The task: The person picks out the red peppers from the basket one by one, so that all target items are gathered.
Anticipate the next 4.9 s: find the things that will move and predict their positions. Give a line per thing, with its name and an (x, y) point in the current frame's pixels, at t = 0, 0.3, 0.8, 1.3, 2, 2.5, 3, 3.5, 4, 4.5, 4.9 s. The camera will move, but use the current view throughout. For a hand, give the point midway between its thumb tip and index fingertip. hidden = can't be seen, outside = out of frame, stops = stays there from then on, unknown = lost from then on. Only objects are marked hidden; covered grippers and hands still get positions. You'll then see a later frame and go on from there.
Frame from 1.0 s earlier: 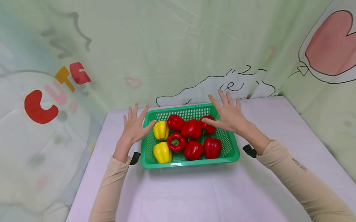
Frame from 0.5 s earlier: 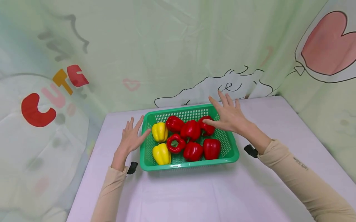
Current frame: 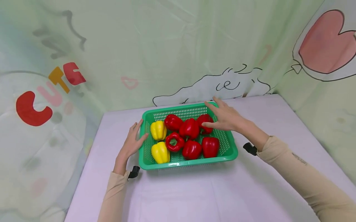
red bell pepper: (189, 128) (189, 128) (187, 131) (187, 130) (203, 109) (223, 100) (236, 103) (241, 110) (242, 114) stops
right hand: (213, 113) (203, 122) (195, 134) (196, 129) (213, 109) (234, 100) (248, 103) (253, 109) (256, 113) (256, 107) (248, 104)

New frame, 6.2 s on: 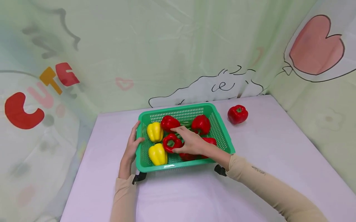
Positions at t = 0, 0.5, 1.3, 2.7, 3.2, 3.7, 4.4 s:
red bell pepper: (172, 143) (172, 143) (175, 140) (243, 118) (250, 126) stops
right hand: (180, 140) (180, 143) (183, 140) (253, 118) (259, 126) stops

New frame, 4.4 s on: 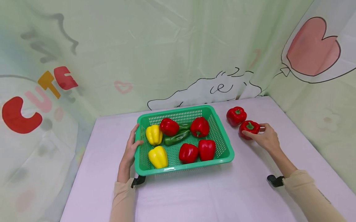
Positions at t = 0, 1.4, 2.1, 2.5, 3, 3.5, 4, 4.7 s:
red bell pepper: (189, 154) (189, 154) (189, 154) (189, 154) (189, 154) (186, 151) (186, 150) (189, 139)
right hand: (260, 128) (244, 119) (212, 123) (198, 131) (196, 138) (193, 144) (192, 144) (198, 135)

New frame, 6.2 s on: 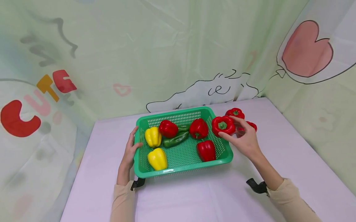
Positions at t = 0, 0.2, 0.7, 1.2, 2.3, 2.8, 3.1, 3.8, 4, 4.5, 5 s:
red bell pepper: (223, 126) (233, 128) (248, 141) (251, 145) (253, 147) stops
right hand: (234, 125) (244, 127) (258, 140) (262, 144) (264, 145) (253, 131) (233, 129) (206, 137) (208, 139) (207, 142) (207, 144)

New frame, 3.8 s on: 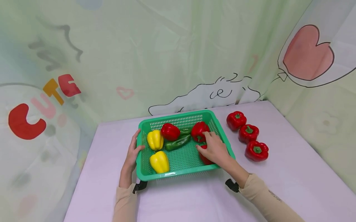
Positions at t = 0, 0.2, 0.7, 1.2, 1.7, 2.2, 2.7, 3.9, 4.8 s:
red bell pepper: (206, 156) (206, 156) (205, 156) (204, 155) (202, 151) (201, 140) (208, 132) (256, 102) (255, 117)
right hand: (208, 140) (210, 142) (209, 144) (209, 146) (207, 143) (208, 137) (215, 130) (263, 98) (262, 114)

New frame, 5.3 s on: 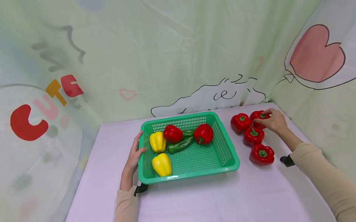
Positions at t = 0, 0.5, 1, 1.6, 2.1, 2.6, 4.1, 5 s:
red bell pepper: (203, 134) (203, 134) (203, 134) (203, 134) (201, 136) (200, 137) (219, 124) (282, 125)
right hand: (268, 116) (269, 114) (261, 110) (224, 121) (210, 135) (210, 137) (231, 124) (295, 125)

